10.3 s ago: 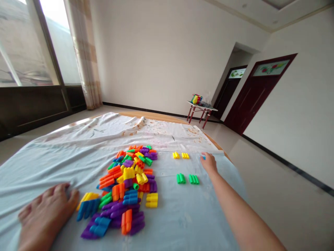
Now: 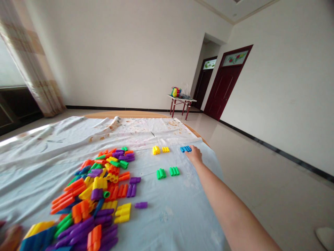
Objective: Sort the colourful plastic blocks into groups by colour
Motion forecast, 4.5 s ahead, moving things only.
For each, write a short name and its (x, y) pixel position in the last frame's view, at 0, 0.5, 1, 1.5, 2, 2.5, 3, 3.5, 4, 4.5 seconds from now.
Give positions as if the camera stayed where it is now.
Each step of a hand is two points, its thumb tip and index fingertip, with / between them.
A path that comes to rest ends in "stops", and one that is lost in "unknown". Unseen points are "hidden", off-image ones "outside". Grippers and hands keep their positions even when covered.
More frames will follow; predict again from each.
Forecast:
yellow triple block: (123, 213) (123, 213) (123, 213) (123, 213) (128, 216) (135, 219) (134, 224) (134, 224) (134, 224) hidden
right hand: (187, 152)/(189, 147) (185, 149)/(187, 145) (164, 161)/(160, 159) (110, 211)/(106, 202) (96, 229)/(94, 218) (125, 212)/(121, 209) (105, 209)/(96, 204) (108, 200)/(101, 197) (129, 203)/(121, 201) (118, 233)/(118, 215)

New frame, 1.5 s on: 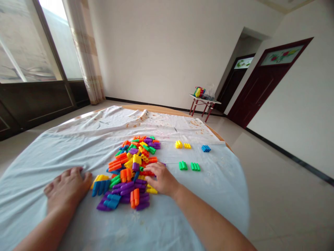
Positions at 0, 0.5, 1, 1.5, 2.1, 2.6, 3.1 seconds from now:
yellow triple block: (151, 189) (156, 191) (161, 192) (161, 195) (161, 195) (161, 195) hidden
left hand: (90, 171)/(81, 169) (90, 170)/(82, 169) (86, 168)/(81, 169) (91, 168)/(88, 166) (93, 168)/(92, 169) stops
right hand: (145, 179)/(142, 172) (136, 188)/(134, 181) (155, 184)/(152, 181) (142, 177)/(136, 172) (142, 172)/(138, 168) (157, 179)/(153, 175) (150, 198)/(149, 185)

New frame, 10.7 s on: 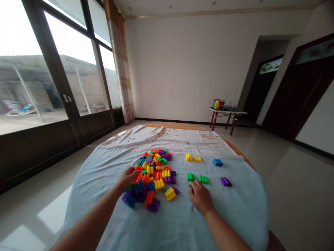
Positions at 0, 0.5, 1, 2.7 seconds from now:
left hand: (142, 168)/(138, 172) (145, 163)/(144, 163) (132, 161)/(132, 160) (112, 173)/(115, 170)
right hand: (192, 187)/(189, 187) (193, 187)/(189, 187) (193, 188)/(189, 188) (171, 175)/(168, 176)

